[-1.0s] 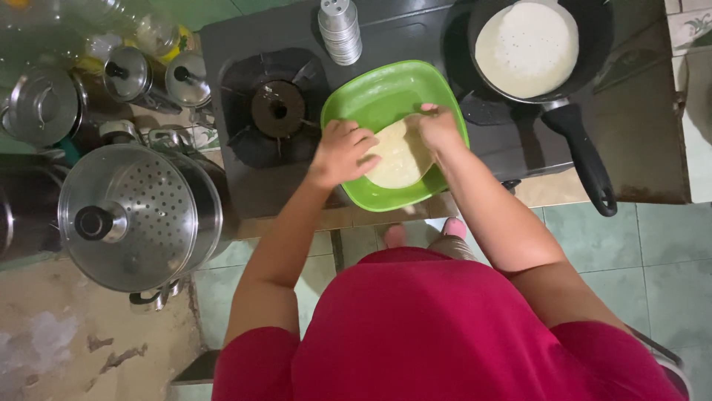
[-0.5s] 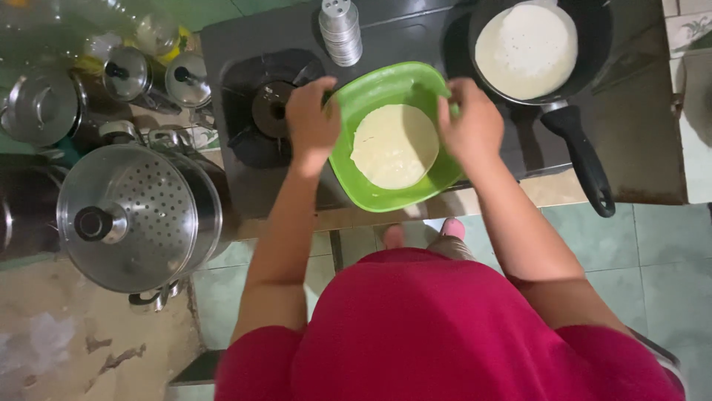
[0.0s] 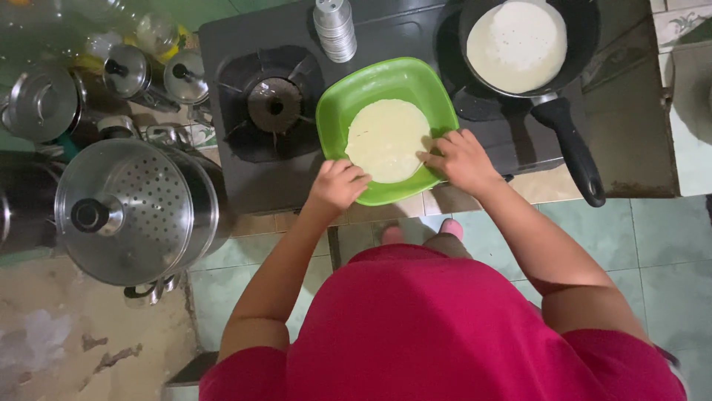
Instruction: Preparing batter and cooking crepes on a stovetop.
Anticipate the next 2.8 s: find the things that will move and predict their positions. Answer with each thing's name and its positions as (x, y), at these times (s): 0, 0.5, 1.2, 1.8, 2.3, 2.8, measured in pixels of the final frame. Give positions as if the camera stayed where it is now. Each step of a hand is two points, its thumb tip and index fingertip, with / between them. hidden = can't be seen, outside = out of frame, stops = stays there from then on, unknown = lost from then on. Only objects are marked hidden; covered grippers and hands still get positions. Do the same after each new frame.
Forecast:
cooked pale round crepe: (388, 140) (388, 137) (389, 128) (383, 132) (379, 112) (388, 149)
left hand: (364, 188)/(368, 178) (375, 186)/(380, 171) (384, 167)/(384, 164) (371, 167)/(371, 162) (341, 110)/(340, 101) (361, 127)/(358, 121)
right hand: (437, 164)/(419, 153) (432, 159)/(424, 152) (420, 160)/(415, 137) (415, 142)/(412, 130) (405, 98)/(403, 89) (413, 128)/(417, 124)

